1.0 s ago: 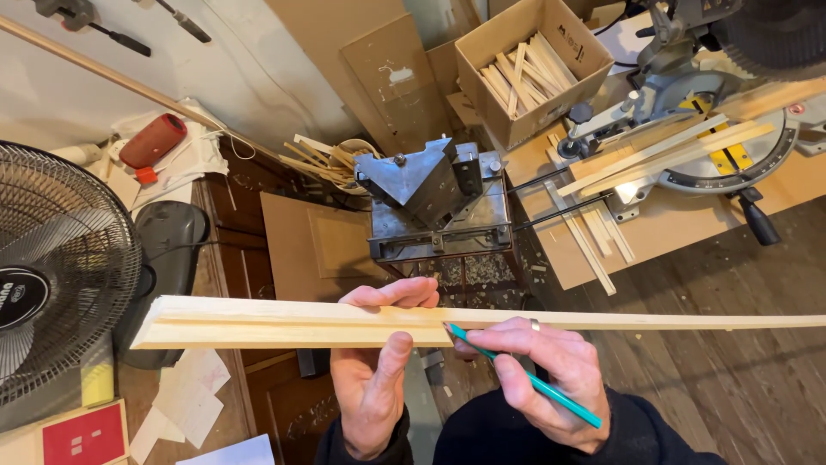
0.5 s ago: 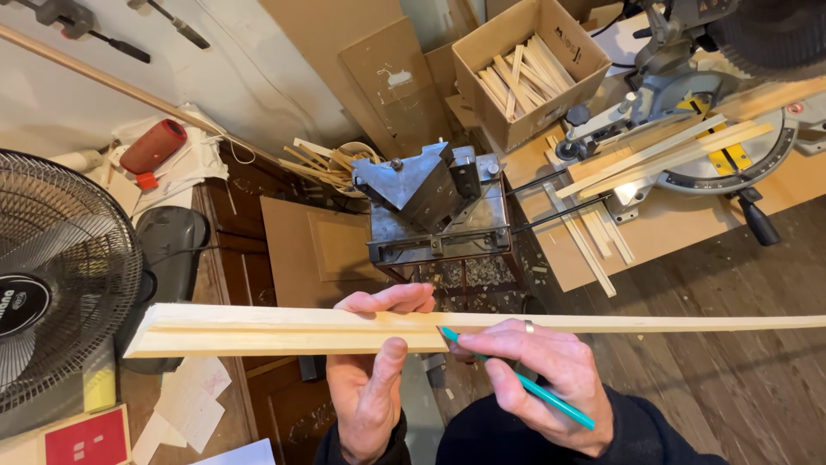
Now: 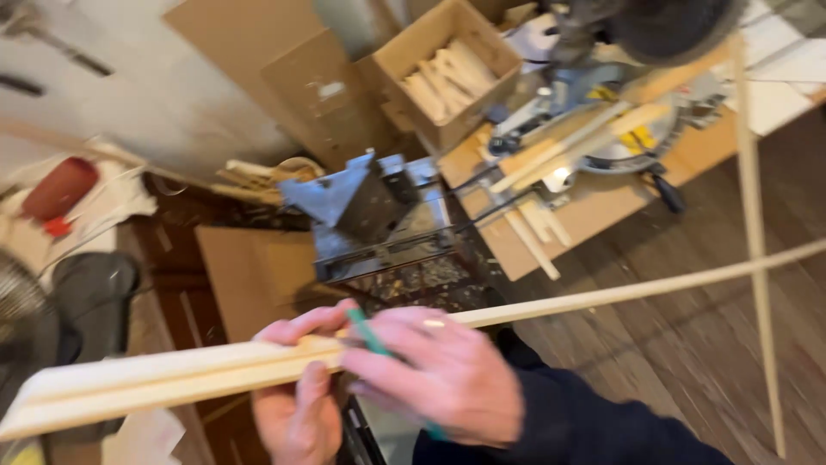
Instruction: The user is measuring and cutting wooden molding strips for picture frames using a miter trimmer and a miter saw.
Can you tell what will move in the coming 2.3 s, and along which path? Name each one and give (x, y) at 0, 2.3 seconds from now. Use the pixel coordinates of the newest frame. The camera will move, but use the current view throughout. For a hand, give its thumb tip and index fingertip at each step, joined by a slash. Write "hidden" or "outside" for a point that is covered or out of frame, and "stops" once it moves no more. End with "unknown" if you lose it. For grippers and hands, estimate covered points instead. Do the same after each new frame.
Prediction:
teal pencil: (383, 355) (677, 276)
long wooden molding strip: (488, 316) (554, 315)
right hand: (376, 392)/(354, 352) (642, 290)/(636, 279)

